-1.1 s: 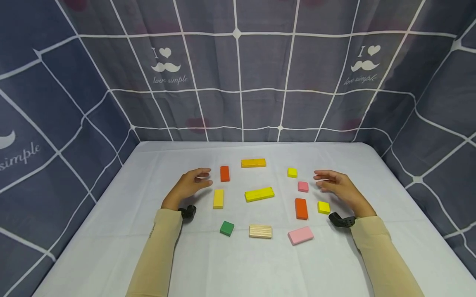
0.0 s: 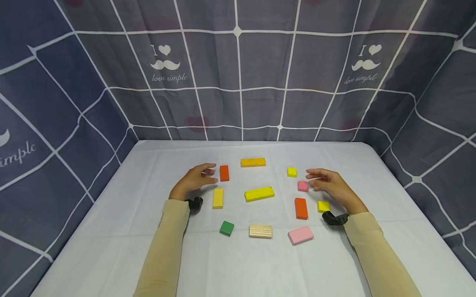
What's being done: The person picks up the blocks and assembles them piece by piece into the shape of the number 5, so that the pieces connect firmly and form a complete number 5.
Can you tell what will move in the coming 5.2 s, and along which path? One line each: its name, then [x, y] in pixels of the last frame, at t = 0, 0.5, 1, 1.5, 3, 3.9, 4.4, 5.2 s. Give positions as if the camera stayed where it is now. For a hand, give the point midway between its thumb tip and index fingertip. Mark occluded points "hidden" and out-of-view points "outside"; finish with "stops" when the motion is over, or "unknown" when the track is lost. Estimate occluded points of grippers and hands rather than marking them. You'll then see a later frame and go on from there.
right hand: [308, 178] [305, 177] [301, 176] [297, 173] [284, 170] [275, 168] [270, 167] [266, 163]

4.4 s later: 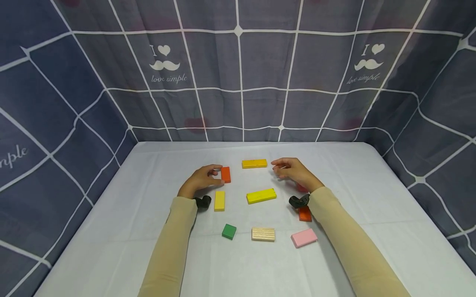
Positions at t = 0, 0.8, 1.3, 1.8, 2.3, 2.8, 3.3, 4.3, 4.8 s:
right hand: [272, 168] [268, 164] [266, 163] [263, 162] [263, 164] [267, 165] [269, 167] stops

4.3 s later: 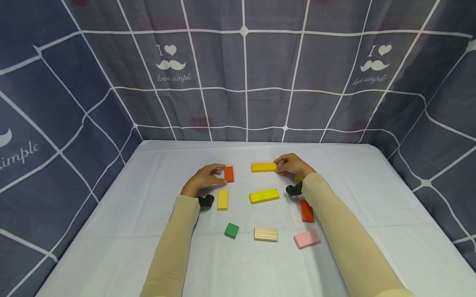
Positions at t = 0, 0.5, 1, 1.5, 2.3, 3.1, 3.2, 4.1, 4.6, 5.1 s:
red rectangular block: [229, 174] [231, 174] [234, 173] [238, 172] [244, 172] [247, 171] stops
left hand: [224, 175] [225, 176] [228, 175] [232, 174] [239, 173] [243, 172] stops
right hand: [274, 168] [274, 168] [275, 168] [274, 168] [275, 168] [275, 168] [274, 168] [275, 166] [282, 157] [293, 159]

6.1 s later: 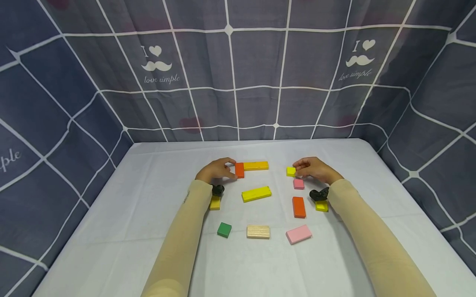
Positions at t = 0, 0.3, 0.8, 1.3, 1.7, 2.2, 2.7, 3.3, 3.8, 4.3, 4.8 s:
small yellow square block: [291, 172] [291, 171] [288, 170] [285, 168] [280, 166] [276, 166] [273, 165] stops
right hand: [294, 172] [294, 172] [292, 170] [288, 168] [283, 167] [279, 165] [276, 165] stops

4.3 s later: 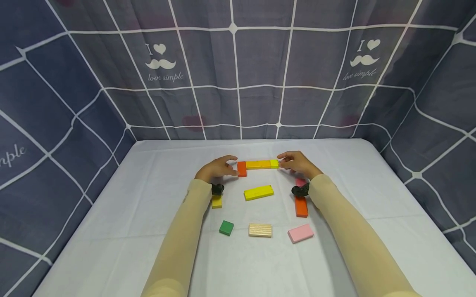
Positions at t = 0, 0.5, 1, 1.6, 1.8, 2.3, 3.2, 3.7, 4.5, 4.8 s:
left hand: [236, 167] [233, 166] [232, 168] [229, 174] [228, 176] [225, 181] [212, 190] [209, 200] stops
right hand: [278, 162] [276, 164] [274, 167] [273, 172] [273, 174] [271, 182] [270, 189] [270, 191] [273, 189] [274, 188]

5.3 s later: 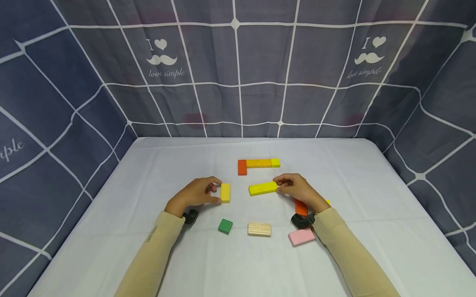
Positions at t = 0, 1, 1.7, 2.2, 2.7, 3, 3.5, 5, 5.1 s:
pale yellow rectangular block: [225, 193] [239, 187] [240, 185] [241, 183] stops
left hand: [219, 195] [233, 189] [234, 187] stops

